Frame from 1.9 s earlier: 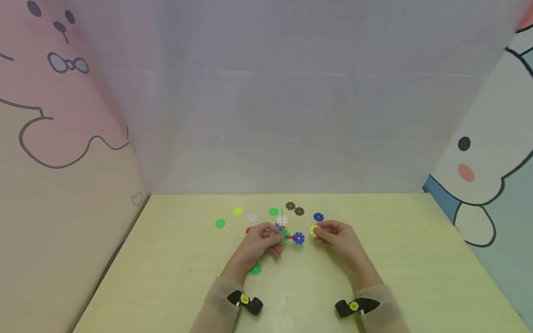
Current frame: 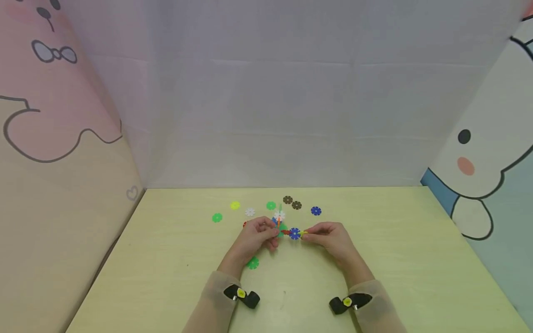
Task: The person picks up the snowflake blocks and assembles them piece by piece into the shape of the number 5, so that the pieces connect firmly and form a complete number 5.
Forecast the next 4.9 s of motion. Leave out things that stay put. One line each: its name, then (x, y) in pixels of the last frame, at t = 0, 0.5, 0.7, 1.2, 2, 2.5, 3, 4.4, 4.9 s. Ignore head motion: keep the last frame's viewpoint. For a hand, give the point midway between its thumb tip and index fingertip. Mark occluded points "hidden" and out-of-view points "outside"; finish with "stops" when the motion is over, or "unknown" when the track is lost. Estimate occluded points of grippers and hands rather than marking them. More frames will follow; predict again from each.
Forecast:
multicolored snowflake block assembly: (285, 232) (285, 231) (281, 231) (275, 235) (274, 235) (274, 236) (274, 237) (275, 234) (274, 228)
yellow snowflake block: (304, 232) (303, 235) (297, 242) (277, 257) (277, 257) (275, 259) (274, 260) (279, 256) (287, 242)
dark blue snowflake block: (316, 211) (316, 211) (316, 211) (316, 211) (312, 220) (309, 221) (304, 223) (302, 219) (287, 201)
left hand: (276, 231) (276, 229) (275, 226) (272, 226) (271, 227) (272, 227) (272, 228) (273, 226) (267, 221)
right hand: (304, 236) (304, 236) (312, 228) (317, 210) (313, 217) (311, 219) (305, 221) (304, 216) (298, 224)

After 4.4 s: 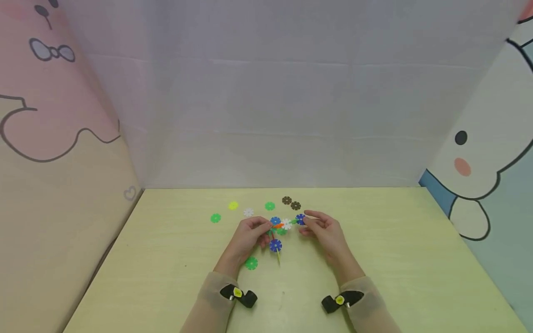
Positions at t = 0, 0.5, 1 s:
multicolored snowflake block assembly: (274, 235) (273, 229) (262, 224)
yellow snowflake block: (278, 257) (286, 243) (279, 233)
dark blue snowflake block: (301, 219) (286, 201) (264, 196)
left hand: (272, 226) (266, 222) (254, 222)
right hand: (303, 217) (297, 225) (283, 232)

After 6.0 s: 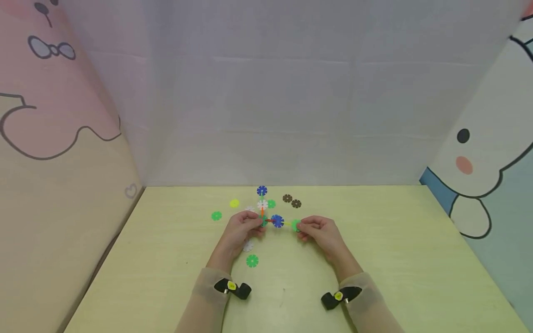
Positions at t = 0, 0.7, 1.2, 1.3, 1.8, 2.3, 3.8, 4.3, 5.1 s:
multicolored snowflake block assembly: (269, 220) (270, 222) (271, 223) (271, 224) (272, 225) (271, 226) (276, 221) (280, 215) (273, 219)
yellow snowflake block: (287, 224) (288, 226) (289, 228) (289, 229) (289, 231) (286, 235) (280, 238) (283, 229) (273, 233)
dark blue snowflake block: (261, 191) (263, 191) (263, 192) (264, 192) (266, 195) (273, 197) (299, 211) (307, 209) (301, 209)
green snowflake block: (297, 226) (296, 227) (295, 229) (296, 229) (295, 230) (292, 237) (281, 246) (283, 237) (273, 242)
left hand: (260, 220) (261, 221) (262, 223) (262, 224) (262, 225) (262, 221) (270, 218) (278, 234) (269, 241)
right hand: (297, 226) (296, 227) (296, 229) (296, 229) (295, 231) (290, 237) (283, 244) (284, 235) (303, 222)

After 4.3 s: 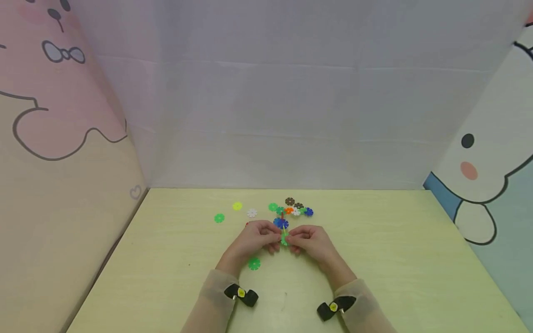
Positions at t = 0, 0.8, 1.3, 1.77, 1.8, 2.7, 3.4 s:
multicolored snowflake block assembly: (282, 217) (276, 221) (263, 218) stops
yellow snowflake block: (285, 231) (275, 236) (263, 233) (263, 233) (264, 233) (268, 232) (269, 231)
dark blue snowflake block: (309, 212) (303, 212) (288, 206) stops
green snowflake block: (285, 240) (276, 244) (263, 241) (265, 240) (265, 240) (270, 239) (270, 239)
brown snowflake block: (299, 205) (299, 205) (299, 205) (301, 215) (301, 215) (284, 235) (280, 238)
left hand: (281, 237) (271, 243) (258, 240) (261, 240) (261, 240) (265, 237) (266, 237)
right hand: (286, 238) (306, 225) (301, 205) (302, 214) (303, 215) (285, 236) (280, 239)

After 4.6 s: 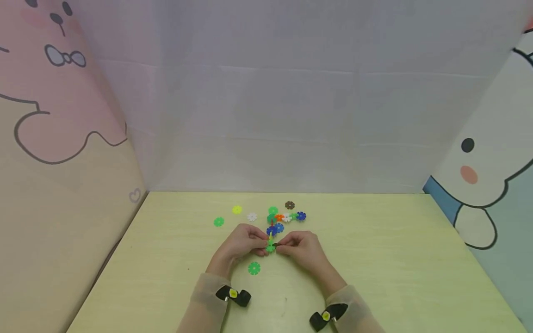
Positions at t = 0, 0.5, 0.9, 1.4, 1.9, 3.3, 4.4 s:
brown snowflake block: (290, 204) (290, 204) (290, 204) (290, 204) (290, 204) (297, 222) (286, 246)
right hand: (276, 248) (275, 248) (278, 249) (285, 241) (297, 207) (297, 222) (286, 245)

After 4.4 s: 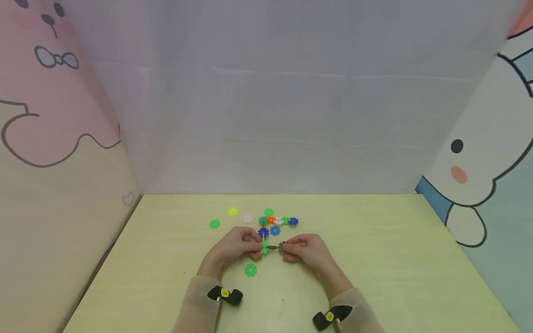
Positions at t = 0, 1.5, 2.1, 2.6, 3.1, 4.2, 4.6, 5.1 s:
light blue snowflake block: (275, 230) (275, 230) (275, 230) (275, 230) (275, 230) (275, 230) (275, 230) (293, 239)
right hand: (282, 246) (280, 247) (280, 248) (280, 247) (278, 247) (283, 237) (279, 234) (294, 242)

